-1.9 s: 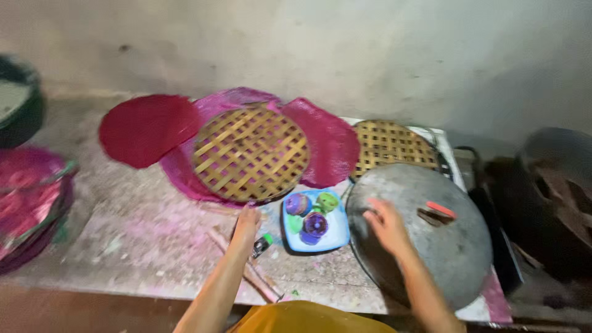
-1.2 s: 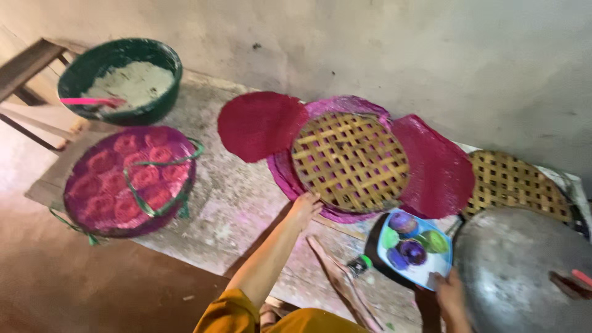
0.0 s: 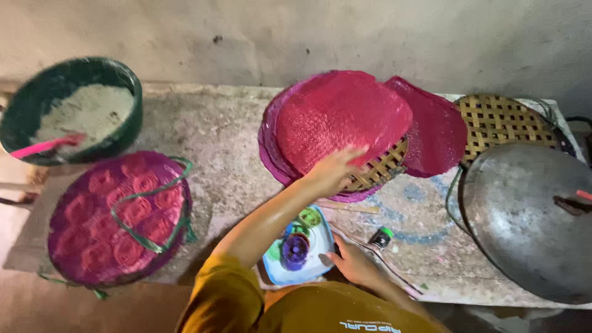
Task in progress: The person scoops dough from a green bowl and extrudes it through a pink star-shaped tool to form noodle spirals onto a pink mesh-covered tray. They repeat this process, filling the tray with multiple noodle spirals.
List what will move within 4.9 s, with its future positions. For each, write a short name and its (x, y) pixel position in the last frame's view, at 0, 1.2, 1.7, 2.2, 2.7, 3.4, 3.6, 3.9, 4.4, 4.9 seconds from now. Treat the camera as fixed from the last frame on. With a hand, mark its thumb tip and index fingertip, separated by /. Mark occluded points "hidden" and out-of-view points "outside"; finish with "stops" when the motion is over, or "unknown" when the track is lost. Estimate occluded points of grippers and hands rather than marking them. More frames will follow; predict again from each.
blue square plastic container: (298, 246) (293, 242) (293, 242) (295, 241) (299, 246) (296, 242) (296, 241) (301, 240) (335, 234) (370, 229)
round dark pink mesh sheet: (342, 120) (328, 149) (328, 149) (328, 149) (335, 153) (351, 141) (352, 142) (355, 137) (371, 177) (272, 214)
round woven bamboo tray: (375, 166) (375, 166) (375, 166) (375, 166) (368, 118) (340, 139) (341, 141) (343, 137) (365, 178) (270, 213)
blue plastic mold cup: hidden (248, 181) (235, 135) stops
purple plastic mold cup: (296, 246) (252, 192) (272, 175) stops
lime green plastic mold cup: (310, 217) (295, 221) (277, 182) (260, 145) (263, 149) stops
left hand: (348, 182)/(367, 171) (253, 169)/(244, 161) (249, 209)/(247, 195) (275, 250)/(271, 225) (288, 246)/(278, 218) (277, 248)/(263, 226) (272, 257)/(268, 231) (277, 258)/(273, 228) (287, 224)/(289, 220) (226, 257)/(233, 249)
right hand: (326, 253)/(327, 227) (297, 267)/(285, 236) (308, 249)/(291, 230) (243, 177)/(241, 146) (371, 169)/(399, 166) (389, 150)/(408, 153) (383, 154)/(395, 159) (392, 142)/(398, 139) (426, 202)/(438, 179) (381, 207)/(378, 197)

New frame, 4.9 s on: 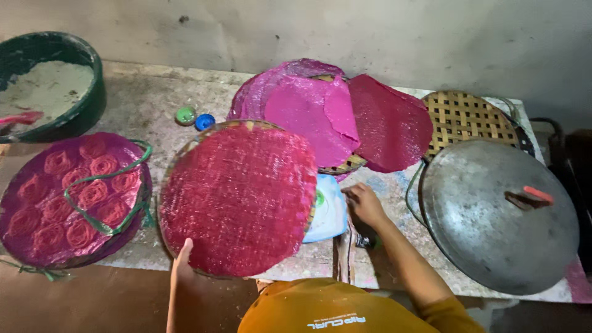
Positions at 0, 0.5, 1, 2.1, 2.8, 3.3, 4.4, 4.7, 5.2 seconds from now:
round dark pink mesh sheet: (239, 200) (261, 201) (251, 196) (278, 211) (308, 195) (319, 205) stops
round woven bamboo tray: (235, 198) (261, 200) (253, 196) (276, 211) (307, 193) (316, 206) stops
green bowl of dough: (42, 88) (42, 88) (42, 88) (42, 88) (42, 88) (42, 88) (42, 88) (31, 78) (66, 89)
tray of pink noodle spirals: (74, 200) (74, 200) (74, 200) (74, 200) (74, 200) (74, 200) (48, 205) (26, 215) outside
two-handled wooden noodle press: (345, 248) (347, 250) (387, 233) (376, 228) stops
flat pinkish wooden stick: hidden hidden hidden (353, 206) (381, 191) (338, 174) (126, 120) (77, 77) (117, 87)
left hand: (188, 240)/(197, 234) (211, 235)/(223, 228) (203, 236)/(216, 225) (217, 239)/(232, 229) (258, 214)/(273, 204) (66, 231)/(58, 225) (27, 270)/(23, 267) (10, 273)/outside outside
right hand: (346, 195)/(344, 185) (337, 215)/(346, 204) (375, 215)/(385, 193) (348, 200)/(353, 203) (358, 210)/(360, 209) (309, 190)/(307, 186) (122, 139)/(120, 141) (64, 76)/(66, 84) (101, 94)/(112, 100)

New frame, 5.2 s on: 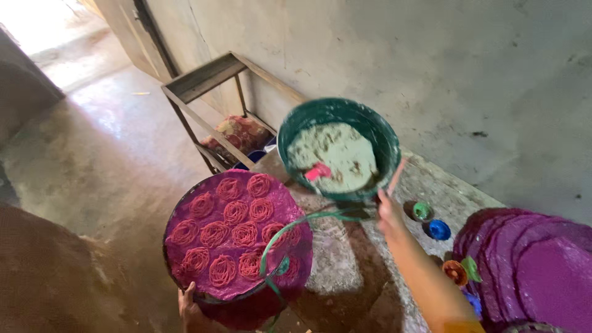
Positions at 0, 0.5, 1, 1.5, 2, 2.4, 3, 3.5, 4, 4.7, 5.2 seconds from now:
green bowl of dough: (339, 149) (377, 240) (392, 285) (391, 293) (410, 322) stops
tray of pink noodle spirals: (236, 235) (223, 212) (216, 181) (311, 141) (322, 150) stops
flat pinkish wooden stick: (396, 178) (465, 275) outside outside outside outside outside outside outside outside outside
left hand: (192, 277)/(188, 261) (182, 242)/(183, 226) (176, 219)/(183, 207) (301, 157)/(303, 155) (291, 243)/(281, 230) outside outside outside outside outside outside
right hand: (376, 174)/(369, 176) (448, 288)/(442, 282) outside outside outside outside outside outside outside outside outside

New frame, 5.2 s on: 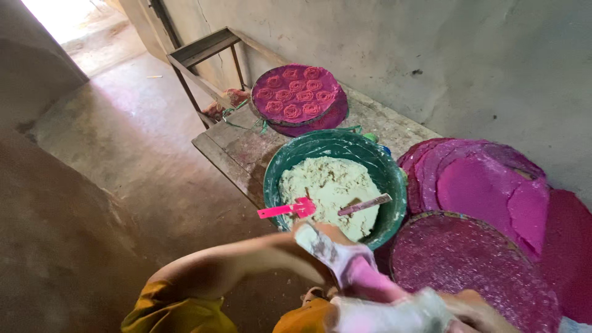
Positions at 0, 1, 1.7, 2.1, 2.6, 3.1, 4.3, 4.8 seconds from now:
bright pink spatula: (287, 209) (287, 214) (397, 169) stops
two-handled wooden noodle press: (370, 287) (239, 144) (263, 155) (268, 158) (260, 158) (293, 164) (329, 188) (322, 183)
flat pinkish wooden stick: (364, 205) (364, 205) (364, 205) (343, 202) (302, 199) (354, 216) (355, 190) (336, 186)
left hand: (338, 256)/(345, 248) (254, 180)/(258, 174) (275, 175)/(271, 172) (282, 177)/(276, 174) (277, 172)/(271, 171) (302, 174)/(293, 149) (333, 209)/(339, 184) (317, 202)/(321, 176)
right hand: (448, 319)/(418, 315) (283, 232)/(278, 215) (406, 181)/(422, 195) (383, 223)/(377, 214) (323, 214)/(309, 201) (373, 231)/(359, 222) (388, 201)/(380, 194) (387, 212)/(375, 198)

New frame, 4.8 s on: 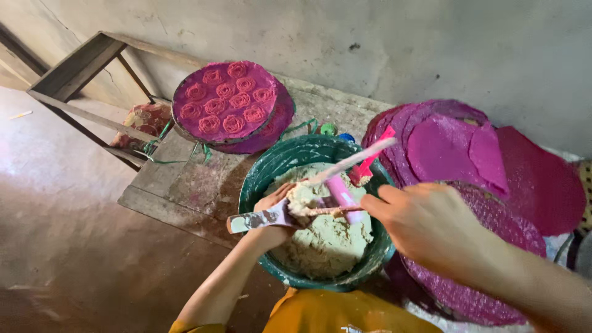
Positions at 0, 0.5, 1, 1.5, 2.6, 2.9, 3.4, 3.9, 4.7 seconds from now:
two-handled wooden noodle press: (303, 199) (290, 194) (306, 199) (296, 187) (278, 157) (268, 153) (546, 304) (545, 326) (555, 248)
flat pinkish wooden stick: (335, 210) (340, 209) (317, 211) (311, 199) (319, 210) (326, 222) (316, 182) stops
left hand: (303, 218)/(297, 189) (292, 210)/(295, 181) (313, 217)/(315, 190) (303, 195)/(297, 162) (286, 171)/(254, 142) (282, 185)/(282, 173) (508, 323)/(503, 299) outside/(541, 321) (421, 230)/(426, 225)
right hand: (401, 222)/(382, 210) (391, 229)/(376, 215) (334, 228)/(326, 219) (340, 208)/(334, 196) (329, 225)/(320, 202) (341, 240)/(335, 202) outside outside (559, 313)/(528, 271)

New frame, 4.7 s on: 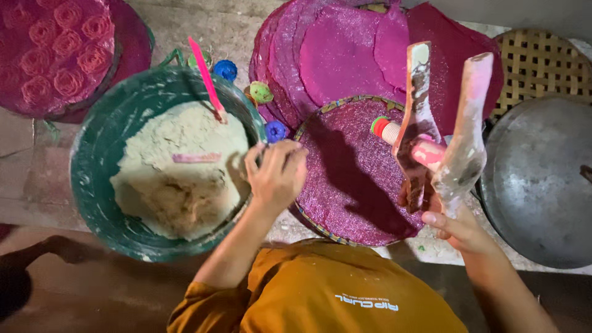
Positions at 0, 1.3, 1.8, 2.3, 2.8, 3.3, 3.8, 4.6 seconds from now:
two-handled wooden noodle press: (437, 150) (342, 152) (339, 144) (346, 141) (359, 151) (348, 122) (355, 112) (374, 107)
left hand: (301, 161)/(304, 155) (269, 106)/(279, 107) (270, 98)/(281, 93) (305, 156)/(309, 134) (268, 97)/(320, 69) (289, 77)/(298, 80) (289, 65)/(302, 69) (321, 83)/(332, 67)
right hand: (429, 220)/(415, 177) (378, 167)/(385, 202) (380, 161)/(384, 191) (381, 159)/(377, 179) (402, 155)/(380, 185) (383, 134)/(389, 164) (389, 123)/(394, 150) (416, 123)/(395, 151)

